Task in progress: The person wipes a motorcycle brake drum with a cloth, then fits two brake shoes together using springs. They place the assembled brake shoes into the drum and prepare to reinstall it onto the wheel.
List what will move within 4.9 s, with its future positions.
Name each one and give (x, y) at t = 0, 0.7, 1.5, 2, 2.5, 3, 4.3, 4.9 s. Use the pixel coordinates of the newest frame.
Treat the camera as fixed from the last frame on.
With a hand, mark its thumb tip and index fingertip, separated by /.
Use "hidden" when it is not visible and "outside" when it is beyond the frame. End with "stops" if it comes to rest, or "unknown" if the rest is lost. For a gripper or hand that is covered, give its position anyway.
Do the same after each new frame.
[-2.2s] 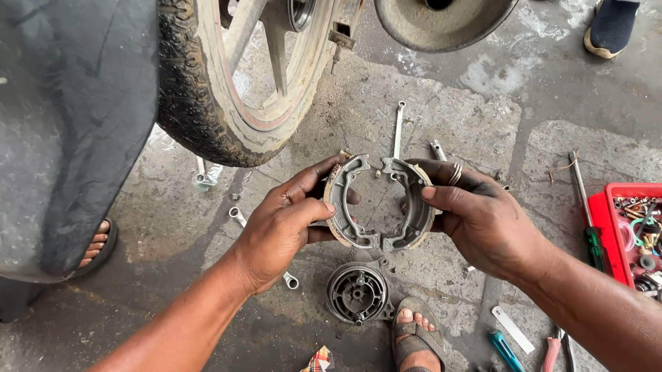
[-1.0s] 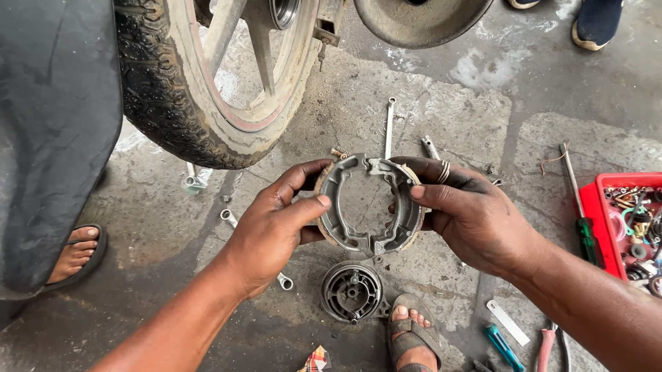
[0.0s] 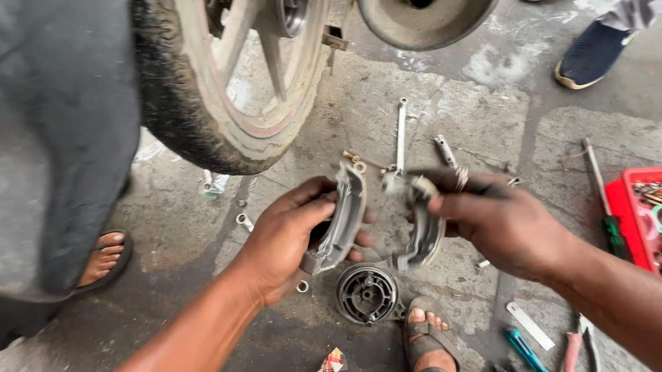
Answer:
curved metal brake shoe: (346, 219) (312, 255) (307, 256) (359, 255) (368, 247) (396, 253) (373, 235) (378, 242)
curved metal brake shoe: (426, 222) (459, 277) (459, 277) hidden hidden hidden hidden hidden
small coil spring: hidden outside (610, 122) (423, 243) (410, 232) (424, 228) (401, 211) (410, 218)
left hand: (329, 201)/(355, 193) (314, 241)/(315, 230) (306, 244)/(296, 234) (361, 242)/(357, 235) (368, 235)/(361, 227) (397, 237)/(395, 233) (376, 224)/(368, 214) (381, 228)/(373, 222)
right hand: (430, 201)/(406, 179) (661, 147)/(613, 140) outside/(626, 98) (419, 230)/(406, 224) (411, 237)/(402, 233) (425, 237)/(427, 233) (424, 260)/(416, 245) (416, 254)/(405, 250)

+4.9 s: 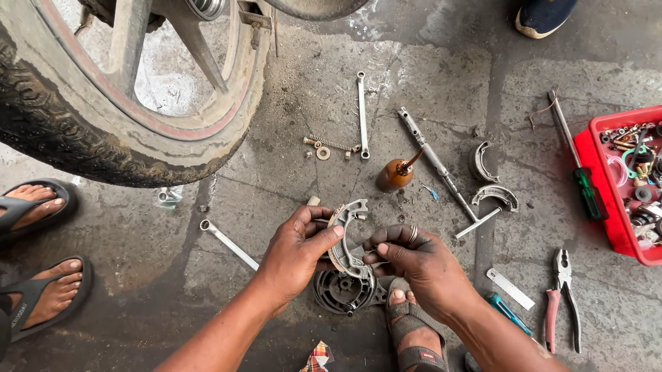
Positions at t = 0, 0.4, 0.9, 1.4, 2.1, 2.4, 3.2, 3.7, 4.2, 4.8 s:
curved metal brake shoe: (340, 240) (336, 240) (332, 238) (332, 240) (319, 257) (320, 258) (348, 247) (348, 252) (344, 253) (357, 258)
curved metal brake shoe: hidden hidden hidden hidden (434, 262) (433, 259) (393, 266) (385, 270) (385, 270) (395, 281)
small coil spring: (372, 252) (363, 250) (355, 252) (352, 258) hidden hidden hidden hidden hidden hidden
left hand: (340, 226)/(337, 217) (334, 222)/(334, 218) (328, 221)/(333, 224) (329, 222)/(334, 223) (335, 245)/(322, 227) (338, 248)/(327, 230) (372, 243)/(367, 228) (370, 248)/(365, 229) (365, 248)/(355, 230) (380, 259)/(365, 235)
right hand: (384, 245)/(374, 241) (374, 253)/(362, 239) (367, 262)/(350, 246) (368, 266)/(355, 256) (435, 265)/(450, 248) (438, 265)/(448, 253) (399, 253)/(390, 246) (393, 254)/(376, 244) (392, 257)/(379, 240) (399, 252)/(390, 235)

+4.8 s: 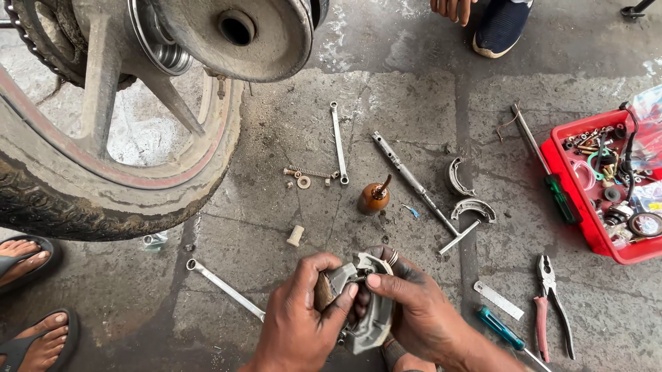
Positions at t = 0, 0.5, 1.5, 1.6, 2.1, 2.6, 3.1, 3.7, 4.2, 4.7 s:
curved metal brake shoe: (331, 287) (336, 284) (327, 293) (324, 299) (331, 300) (333, 298) (315, 293) (327, 302) (328, 302) (323, 298)
curved metal brake shoe: (379, 304) (392, 310) (360, 263) (350, 237) (351, 244) (349, 239) (360, 332) (381, 320) (378, 312) (379, 311)
left hand: (353, 287)/(337, 264) (362, 282)/(349, 263) (334, 256)/(341, 256) (315, 244)/(322, 246) (314, 249)/(316, 244) (309, 246)/(316, 245) (339, 277)/(318, 241) (350, 274)/(353, 268) (333, 268)/(341, 265) (309, 267)/(334, 274)
right hand: (372, 277)/(366, 259) (376, 275)/(369, 267) (372, 268)/(368, 237) (363, 281)/(367, 240) (354, 281)/(341, 257) (357, 277)/(346, 253) (360, 316)/(348, 296) (372, 301)/(353, 279) (361, 281)/(352, 265) (362, 279)/(356, 255)

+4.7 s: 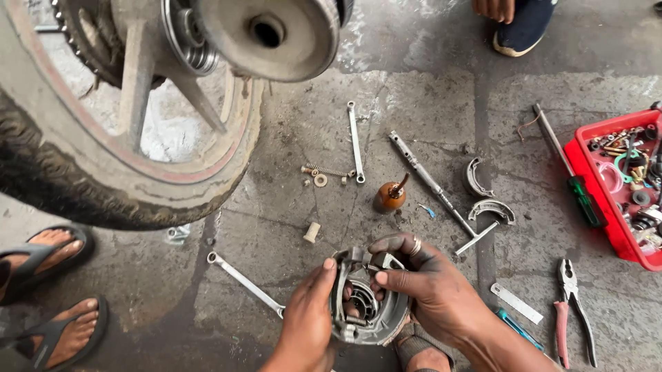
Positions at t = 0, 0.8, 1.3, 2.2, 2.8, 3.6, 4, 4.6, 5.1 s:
curved metal brake shoe: (339, 295) (347, 296) (345, 294) (353, 299) (351, 316) (354, 323) (346, 309) (334, 299) (339, 295)
curved metal brake shoe: (395, 308) (397, 303) (395, 300) (411, 295) (404, 307) (369, 257) (364, 256) (344, 248) (336, 280)
small coil spring: (356, 321) (364, 331) (371, 323) (383, 309) (370, 332) hidden hidden hidden hidden
left hand: (326, 263)/(350, 271) (340, 262)/(354, 278) (347, 266)/(352, 274) (347, 276)/(357, 262) (367, 278)/(352, 280) (341, 261)/(338, 268) (335, 258)/(331, 265) (317, 254)/(312, 256) (315, 246)/(312, 245)
right hand: (378, 276)/(373, 253) (377, 276)/(378, 254) (370, 271)/(376, 250) (390, 262)/(381, 245) (367, 282)/(365, 271) (368, 267)/(361, 250) (359, 289)/(366, 258) (350, 282)/(371, 254) (367, 263)/(372, 251)

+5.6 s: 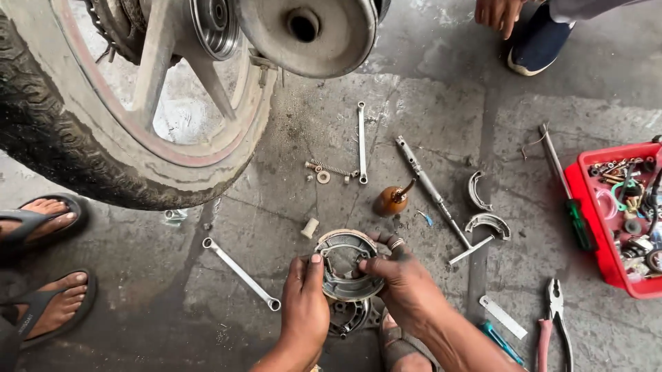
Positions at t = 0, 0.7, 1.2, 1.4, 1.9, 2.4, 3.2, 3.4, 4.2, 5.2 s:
curved metal brake shoe: (344, 291) (355, 289) (365, 291) (350, 266) (342, 303) (344, 295) (343, 295) (343, 298) (356, 312) (363, 305)
curved metal brake shoe: (349, 240) (362, 236) (368, 236) (399, 287) (393, 314) (401, 304) (410, 302) (415, 304) (426, 322) (422, 313)
small coil spring: hidden hidden hidden hidden hidden hidden (376, 276) (380, 276) (390, 285) (393, 276)
small coil spring: (329, 265) (343, 266) (351, 269) (363, 284) (358, 326) (367, 321) (376, 321) (380, 324) (394, 343) (401, 337)
left hand: (314, 259)/(326, 263) (325, 263)/(335, 264) (334, 273)/(345, 270) (352, 288)/(346, 274) (364, 292)/(367, 258) (367, 291)/(366, 256) (364, 279)/(366, 253) (367, 280)/(367, 253) (384, 294)/(379, 260) (398, 284)/(378, 258)
right hand: (364, 264)/(367, 235) (377, 258)/(382, 233) (389, 255)/(395, 227) (393, 257)/(391, 239) (372, 284)/(363, 261) (380, 279)/(371, 254) (388, 275)/(385, 251) (394, 275)/(390, 252) (404, 283)/(392, 266) (404, 277)/(394, 257)

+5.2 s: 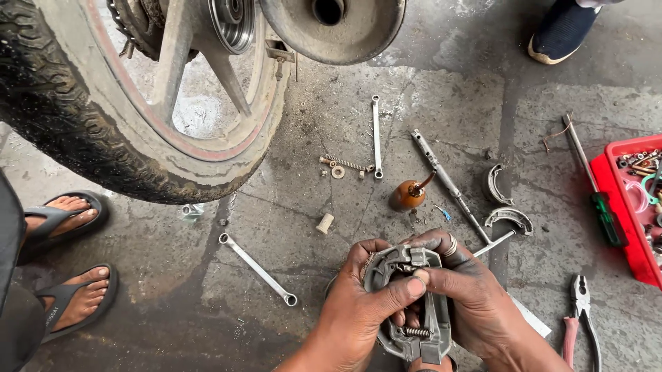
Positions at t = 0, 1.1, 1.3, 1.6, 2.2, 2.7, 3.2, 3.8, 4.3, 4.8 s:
curved metal brake shoe: (378, 300) (377, 294) (375, 294) (374, 294) (377, 296) (345, 297) (342, 284) (349, 281) (352, 283) (344, 284)
curved metal brake shoe: (439, 308) (432, 322) (432, 321) (429, 318) (432, 314) (410, 305) (418, 297) (424, 293) (433, 295) (433, 306)
small coil spring: (408, 271) hidden hidden (411, 284) (411, 277) (398, 268) (385, 260) (392, 262) (391, 260) (391, 271)
small coil spring: (417, 332) (410, 347) (413, 345) (411, 342) (415, 340) (376, 327) (373, 315) (385, 314) (389, 315) (394, 329)
left hand: (413, 278)/(392, 253) (419, 299)/(406, 256) (414, 301)/(405, 260) (398, 286)/(399, 255) (402, 284)/(399, 256) (371, 265)/(369, 247) (369, 255)/(361, 237) (379, 259)/(366, 236) (380, 263)/(386, 251) (370, 266)/(366, 252)
right hand: (420, 271)/(409, 251) (432, 294)/(429, 265) (432, 292)/(429, 261) (432, 287)/(425, 255) (418, 282)/(415, 262) (393, 271)/(387, 253) (404, 262)/(392, 243) (404, 271)/(402, 246) (413, 265)/(405, 241) (411, 272)/(403, 244)

